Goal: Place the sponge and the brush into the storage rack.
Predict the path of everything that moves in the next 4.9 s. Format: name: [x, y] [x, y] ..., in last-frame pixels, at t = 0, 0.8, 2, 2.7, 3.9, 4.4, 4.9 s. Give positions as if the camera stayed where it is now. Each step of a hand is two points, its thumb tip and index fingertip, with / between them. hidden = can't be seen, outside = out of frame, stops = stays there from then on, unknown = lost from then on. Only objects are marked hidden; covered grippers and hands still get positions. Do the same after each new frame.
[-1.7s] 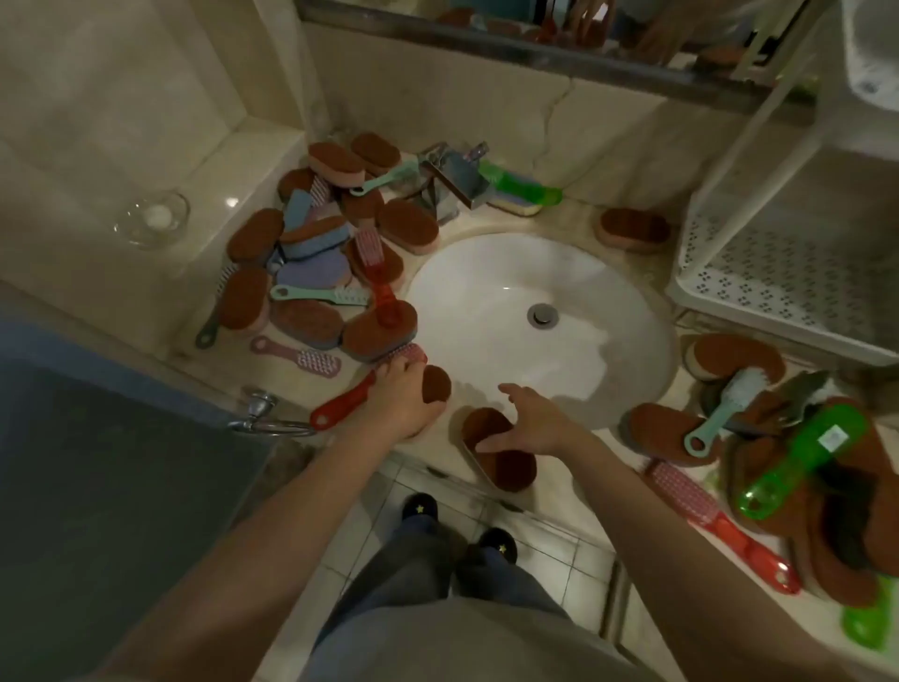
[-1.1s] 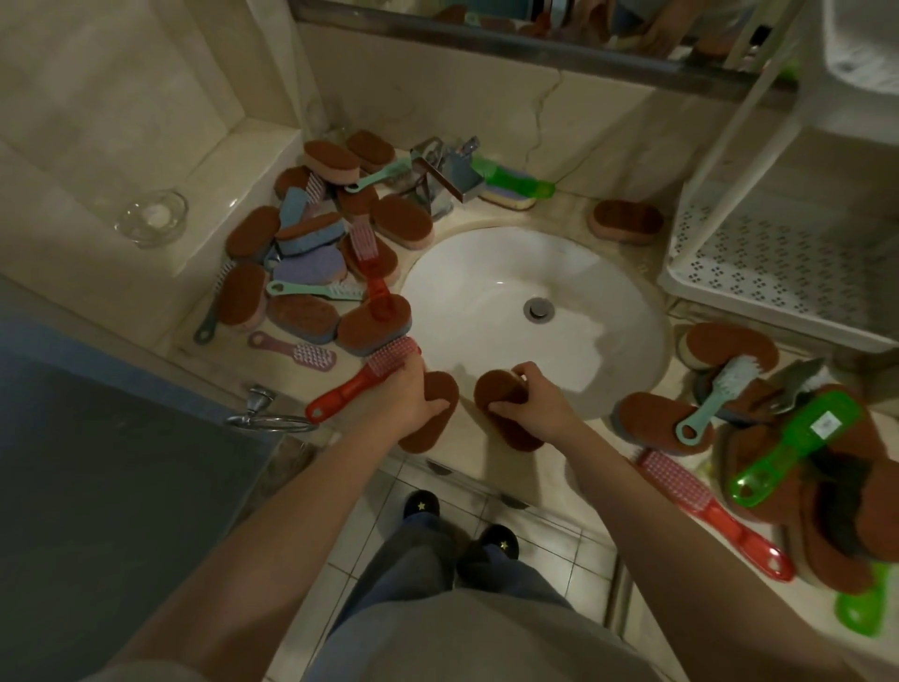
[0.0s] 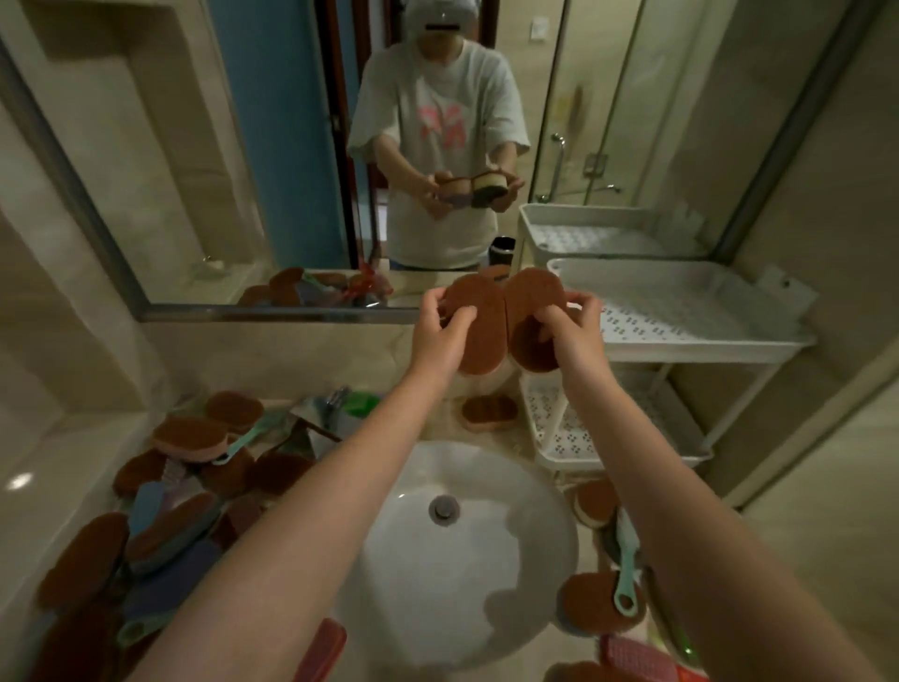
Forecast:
pink sponge with brown top: [475, 325] [609, 301] [669, 292] stops
yellow sponge with brown top: [535, 319] [669, 308] [716, 286] [716, 294] stops
mint green brush: [627, 561] [627, 561] [627, 561] [627, 561] [627, 549] [638, 528] [616, 452]
bright green brush: [674, 630] [674, 630] [674, 630] [674, 630] [707, 567] [725, 507] [669, 445]
left hand: [469, 303]/[458, 292] [630, 276]/[593, 259] [683, 295]/[680, 289] [607, 332]/[608, 327] [644, 574]/[619, 563] [638, 541]/[636, 546] [621, 461]/[614, 464]
right hand: [542, 307]/[559, 296] [671, 291]/[694, 276] [718, 282]/[696, 295] [657, 340]/[655, 335] [677, 582]/[711, 588] [710, 523]/[706, 531] [658, 446]/[667, 455]

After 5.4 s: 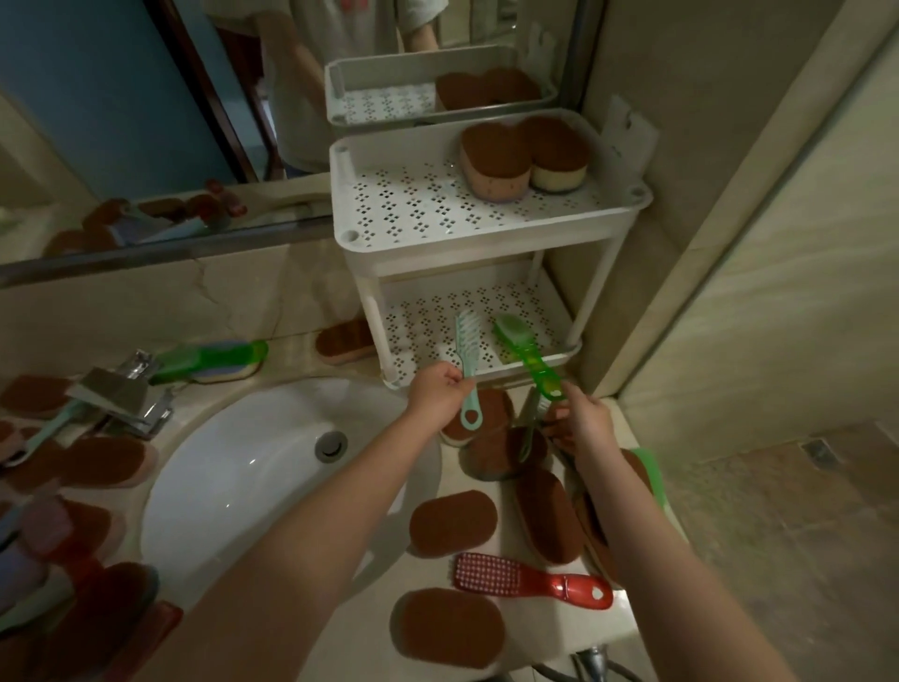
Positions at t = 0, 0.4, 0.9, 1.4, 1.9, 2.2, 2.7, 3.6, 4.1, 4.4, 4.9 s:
mint green brush: [468, 368] [461, 364] [461, 364] [443, 342] [401, 349] stops
bright green brush: [528, 356] [537, 324] [526, 314] stops
blue sponge with brown top: [452, 523] [452, 523] [452, 523] [452, 523] [452, 523] [452, 523] [452, 523] [367, 490] [335, 479] [301, 404] [298, 161]
blue sponge with brown top: [449, 627] [449, 627] [449, 627] [449, 627] [449, 627] [449, 627] [449, 627] [446, 632] [407, 555] [381, 425] [407, 159]
left hand: [473, 376]/[466, 382] [468, 372]/[461, 378] [465, 373]/[461, 377] [439, 360]/[439, 361] [384, 346]/[376, 339] [391, 363]/[383, 362] [446, 504]/[429, 476] [373, 502]/[358, 493] [344, 493]/[335, 475] [315, 423]/[300, 394] [292, 164]/[289, 161]
right hand: [561, 384]/[553, 405] [554, 342]/[550, 351] [552, 341]/[546, 344] [455, 369]/[456, 375] [405, 361]/[411, 365] [432, 339]/[428, 332] [479, 471]/[476, 454] [421, 651]/[401, 570] [376, 538]/[395, 505] [362, 386]/[387, 370] [408, 93]/[424, 91]

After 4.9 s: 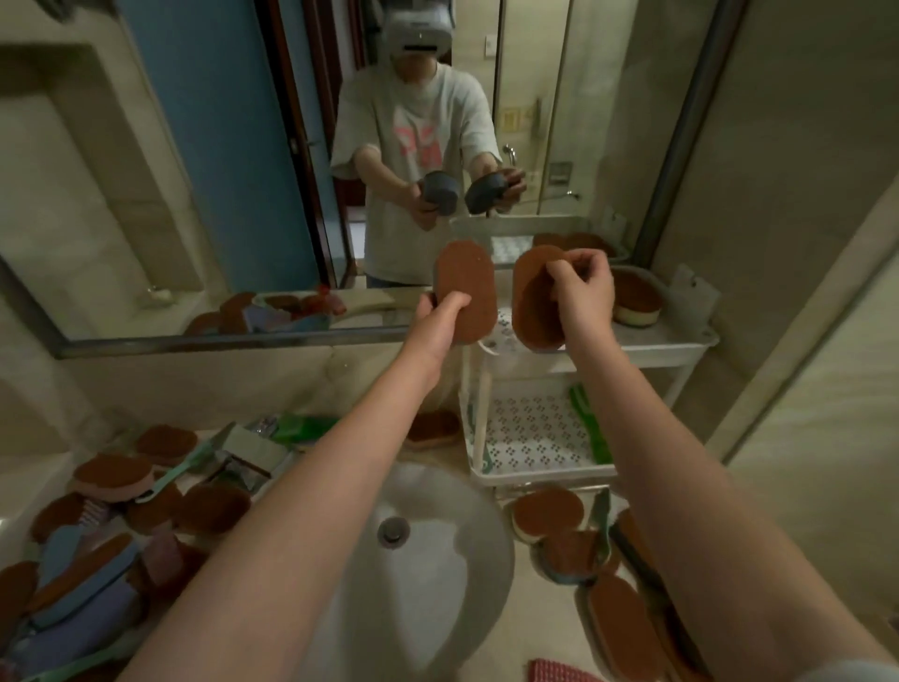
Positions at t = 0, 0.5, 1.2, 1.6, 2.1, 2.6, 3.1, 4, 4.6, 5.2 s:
blue sponge with brown top: [465, 291] [474, 289] [504, 299] [500, 307] [505, 300] [497, 302] stops
blue sponge with brown top: [542, 297] [521, 315] [540, 304] stops
mint green brush: [601, 523] [601, 523] [601, 523] [601, 523] [601, 523] [601, 523] [603, 516] [608, 501] [517, 524] [452, 523]
yellow sponge with brown top: [546, 513] [546, 513] [546, 513] [546, 513] [546, 513] [546, 513] [546, 513] [546, 513] [546, 513] [527, 520]
left hand: [464, 293]/[454, 289] [478, 278]/[451, 281] [510, 278]/[478, 264] [504, 286]/[468, 278] [518, 315]/[506, 285] [509, 309]/[496, 298] [487, 448]/[472, 446] [566, 506]/[560, 517] [522, 526]/[526, 532] [460, 525]/[461, 518]
right hand: [551, 258]/[560, 257] [518, 280]/[521, 272] [539, 298]/[539, 292] [539, 300]/[539, 292] [537, 304]/[537, 290] [542, 311]/[543, 297] [562, 466]/[561, 454] [609, 526]/[615, 541] [536, 570]/[545, 568] [518, 539]/[530, 488]

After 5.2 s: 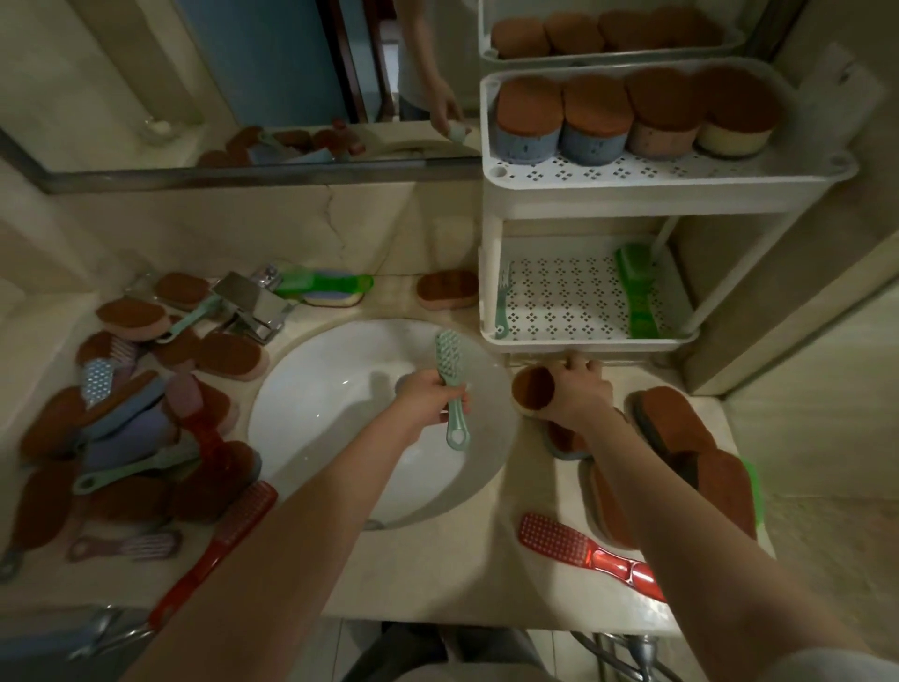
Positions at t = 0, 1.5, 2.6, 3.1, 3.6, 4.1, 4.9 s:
mint green brush: [452, 388] [560, 125] [553, 305] [521, 293] stops
yellow sponge with brown top: [541, 389] [711, 155] [736, 150] stops
blue sponge with brown top: [566, 440] [566, 440] [566, 440] [566, 440] [566, 440] [584, 432] [601, 399]
blue sponge with brown top: [722, 492] [722, 492] [722, 492] [722, 492] [722, 492] [711, 466] [695, 426]
left hand: [462, 390]/[464, 383] [574, 129]/[581, 106] [510, 304]/[495, 297] [495, 272]/[485, 277] [503, 312]/[491, 321] [590, 418]/[583, 396] [596, 432]/[574, 370]
right hand: [527, 408]/[549, 358] [721, 157]/[705, 149] [554, 330]/[561, 347] [522, 311]/[524, 318] [554, 300]/[556, 292] [677, 433]/[712, 414] [672, 429]/[720, 409]

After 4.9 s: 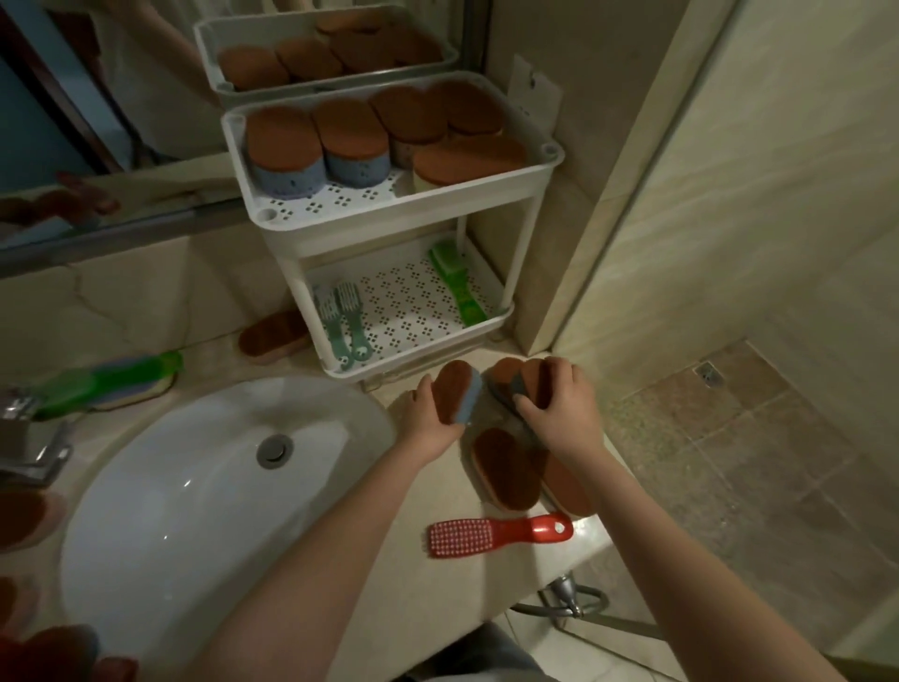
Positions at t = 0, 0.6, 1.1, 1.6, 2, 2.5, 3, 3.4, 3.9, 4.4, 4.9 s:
blue sponge with brown top: [457, 392] [386, 276] [209, 134] [268, 124] [428, 124] [486, 64] [472, 87] stops
blue sponge with brown top: [534, 385] [470, 220] [329, 133] [370, 185] [370, 185] [392, 173] [381, 176] stops
blue sponge with brown top: [506, 381] [506, 381] [506, 381] [506, 381] [506, 381] [506, 381] [506, 381] [506, 381] [516, 391] [513, 388] [503, 361]
pink sponge with brown top: [506, 468] [506, 468] [506, 468] [506, 468] [506, 468] [506, 468] [506, 468] [506, 468] [506, 468] [512, 473] [459, 429]
left hand: [464, 422]/[427, 373] [412, 326]/[361, 253] [249, 177]/[164, 112] [292, 176]/[229, 101] [391, 140]/[374, 59] [426, 175]/[407, 134] [429, 160]/[413, 136] [454, 221]/[435, 214] [485, 408]/[472, 379] [492, 501]/[507, 427] [467, 457]/[435, 407]
right hand: [518, 395]/[546, 363] [457, 202]/[486, 161] [331, 164]/[308, 92] [363, 107]/[351, 76] [454, 130]/[465, 86] [471, 80]/[513, 58] [465, 111]/[496, 81] [503, 179]/[516, 163] [518, 379]/[532, 359] [517, 411]/[522, 374] [497, 386]/[516, 357]

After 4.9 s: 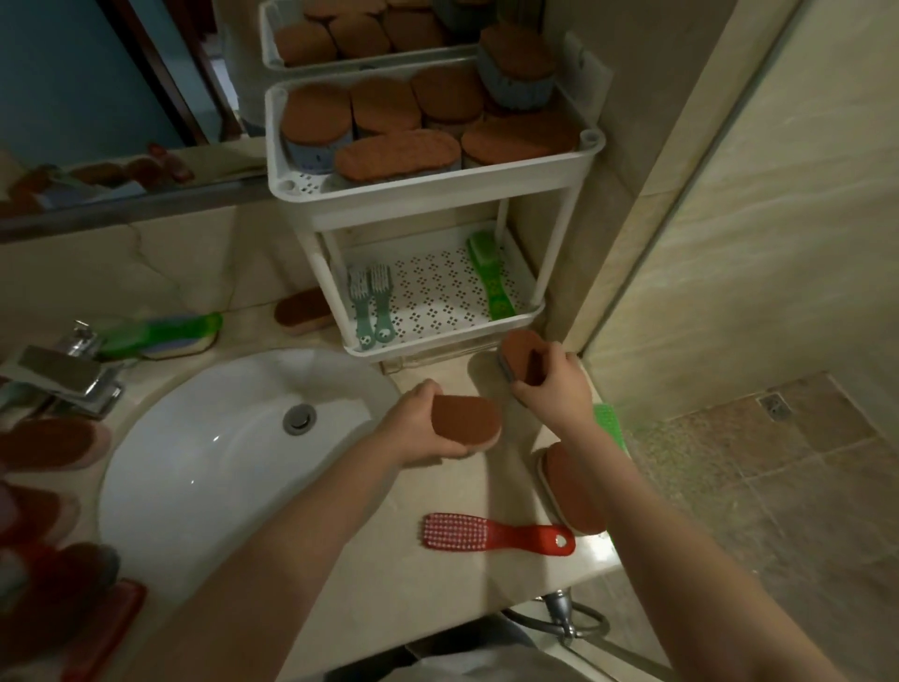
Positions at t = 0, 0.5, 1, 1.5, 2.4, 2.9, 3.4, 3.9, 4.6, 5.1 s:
blue sponge with brown top: [524, 360] [492, 270] [457, 61] [446, 41] [453, 64] [459, 76] stops
pink sponge with brown top: [462, 422] [380, 325] [298, 83] [312, 33] [390, 76] [386, 86] stops
red brush: [497, 534] [497, 534] [497, 534] [497, 534] [497, 534] [497, 534] [497, 534] [497, 534] [460, 526] [425, 444]
left hand: [470, 452]/[446, 398] [420, 358]/[385, 319] [315, 80]/[298, 82] [306, 38]/[290, 51] [386, 47]/[355, 73] [379, 42]/[336, 50] [400, 265]/[382, 271] [401, 426]/[395, 425] [378, 449]/[378, 453] [427, 457]/[426, 475]
right hand: [513, 384]/[538, 357] [476, 296]/[504, 258] [423, 82]/[483, 69] [415, 43]/[475, 18] [440, 61]/[471, 48] [443, 61]/[469, 38] [478, 259]/[487, 248] [451, 486]/[452, 458] [419, 491]/[421, 464] [456, 382]/[460, 383]

